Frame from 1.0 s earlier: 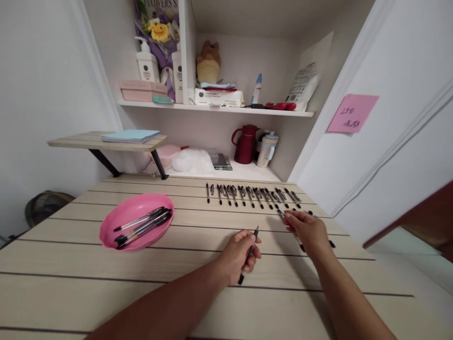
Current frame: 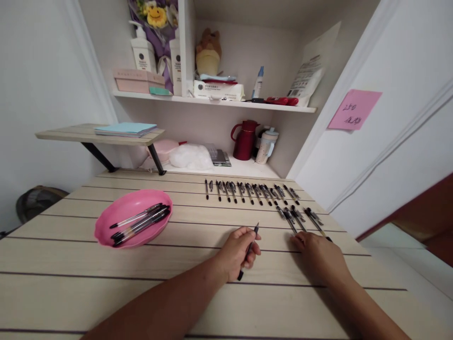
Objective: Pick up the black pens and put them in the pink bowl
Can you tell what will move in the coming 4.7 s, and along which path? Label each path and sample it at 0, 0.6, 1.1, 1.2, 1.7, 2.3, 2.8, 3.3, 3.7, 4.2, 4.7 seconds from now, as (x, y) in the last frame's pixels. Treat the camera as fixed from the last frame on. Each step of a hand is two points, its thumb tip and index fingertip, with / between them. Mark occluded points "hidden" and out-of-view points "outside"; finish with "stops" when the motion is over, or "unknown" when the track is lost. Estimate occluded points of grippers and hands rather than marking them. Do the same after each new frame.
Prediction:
black pen with clear barrel: (248, 252) (249, 251) (249, 252) (248, 252) (249, 252) (249, 251) (249, 251) (248, 251) (246, 242) (281, 221) (283, 222)
left hand: (257, 234)/(258, 239) (257, 232)/(258, 238) (258, 233)/(258, 238) (258, 233)/(258, 238) (256, 233)/(258, 238) (257, 232)/(258, 237) (256, 232)/(258, 238) (254, 231)/(257, 236) (245, 223)/(244, 225) (247, 224)/(251, 224) (249, 223)/(254, 226)
right hand: (295, 239)/(300, 248) (295, 234)/(301, 243) (287, 224)/(293, 229) (287, 223)/(293, 229) (288, 224)/(294, 231) (288, 224)/(291, 228) (286, 224)/(291, 229) (284, 227)/(291, 238) (251, 261)/(252, 267) (287, 234)/(289, 242) (288, 233)/(291, 240)

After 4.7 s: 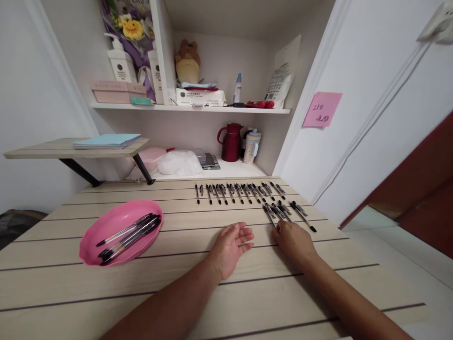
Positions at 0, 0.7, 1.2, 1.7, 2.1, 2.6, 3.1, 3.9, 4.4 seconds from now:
black pen with clear barrel: hidden hidden hidden hidden (173, 217) (208, 230) (240, 251) (239, 266) (242, 269)
clear and black pen cap: hidden hidden hidden hidden (185, 209) (222, 223) (253, 232) (247, 241) (269, 212)
left hand: (238, 224)/(244, 226) (231, 218)/(229, 212) unknown
right hand: (276, 229)/(280, 234) (254, 250)/(257, 258) (255, 250)/(256, 258) (302, 229)/(305, 237) (296, 228)/(302, 237) (297, 229)/(301, 235) (292, 234)/(297, 239) (244, 225)/(247, 239) (272, 203)/(265, 210)

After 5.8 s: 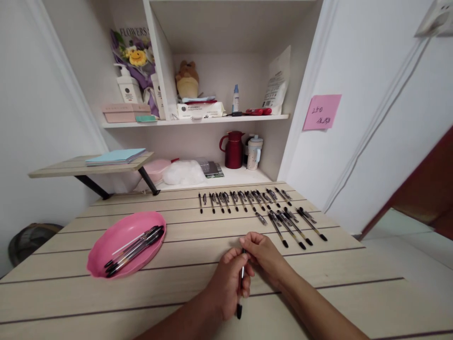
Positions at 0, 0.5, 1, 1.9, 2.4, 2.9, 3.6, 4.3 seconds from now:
right hand: (242, 236)/(248, 248) (244, 240)/(249, 250) (246, 240)/(243, 245) (265, 220)/(266, 220) (271, 231)/(275, 236) stops

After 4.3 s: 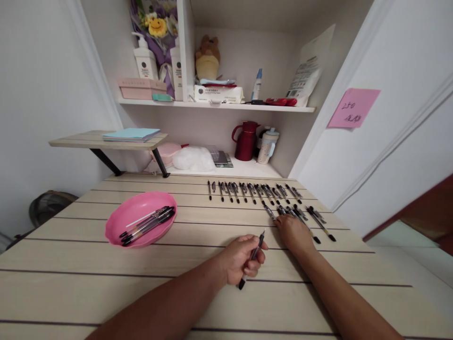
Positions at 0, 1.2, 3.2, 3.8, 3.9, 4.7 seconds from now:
black pen with clear barrel: (252, 260) (252, 261) (271, 220) (274, 228) stops
black pen with clear barrel: hidden hidden (148, 220) (226, 235) (232, 238) (242, 246)
clear and black pen cap: hidden hidden (163, 212) (234, 214) (238, 218) (247, 224)
left hand: (260, 240)/(264, 249) (259, 238)/(263, 249) (144, 220)/(143, 225) (223, 226)/(217, 226) (240, 230)/(234, 233) (249, 234)/(245, 238)
right hand: (277, 222)/(279, 228) (269, 212)/(275, 215) (275, 230)/(279, 233) (245, 210)/(232, 218) (250, 205)/(235, 210) (251, 210)/(245, 217)

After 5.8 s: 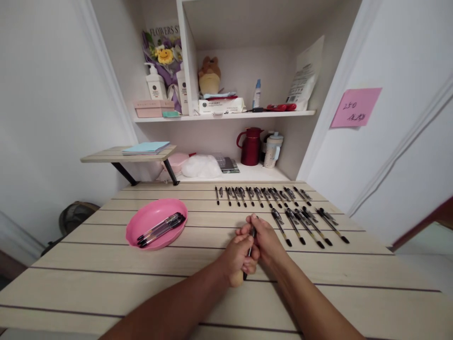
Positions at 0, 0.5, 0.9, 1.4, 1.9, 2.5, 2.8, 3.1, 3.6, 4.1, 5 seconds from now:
clear and black pen cap: (253, 232) (249, 230) (244, 228) (254, 229) (272, 207) (264, 213) stops
left hand: (257, 235)/(256, 242) (254, 235)/(254, 244) (253, 237)/(248, 243) (262, 243)/(263, 242) (255, 236)/(259, 242) (258, 239)/(262, 246) (258, 239)/(262, 245) stops
right hand: (251, 214)/(249, 222) (255, 214)/(249, 220) (249, 216)/(254, 229) (261, 212)/(256, 219) (282, 201)/(279, 202) (265, 212)/(267, 212) (274, 205)/(276, 210) (276, 215)/(281, 224) (257, 217)/(260, 233) (257, 221)/(252, 229) (260, 220)/(253, 226)

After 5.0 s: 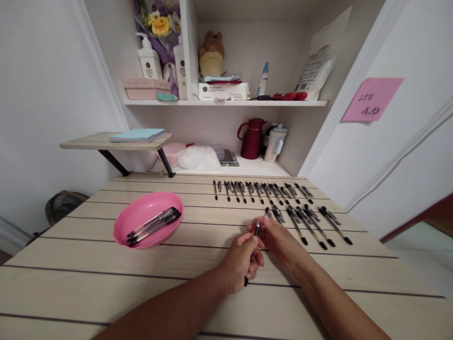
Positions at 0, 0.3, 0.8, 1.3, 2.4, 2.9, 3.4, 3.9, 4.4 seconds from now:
black pen with clear barrel: (252, 254) (252, 255) (252, 255) (252, 255) (247, 242) (268, 222) (270, 223) stops
left hand: (258, 236)/(261, 246) (261, 238)/(263, 248) (259, 239)/(262, 247) (259, 240)/(263, 248) (244, 223)/(250, 230) (246, 226)/(252, 226) (248, 227)/(255, 229) (247, 226)/(254, 229) (187, 204)/(190, 198)
right hand: (263, 219)/(255, 226) (276, 211)/(271, 210) (275, 228)/(275, 232) (277, 227)/(276, 231) (254, 249)/(259, 255) (278, 237)/(278, 242) (278, 236)/(279, 242) (268, 243)/(269, 250) (232, 245)/(234, 251)

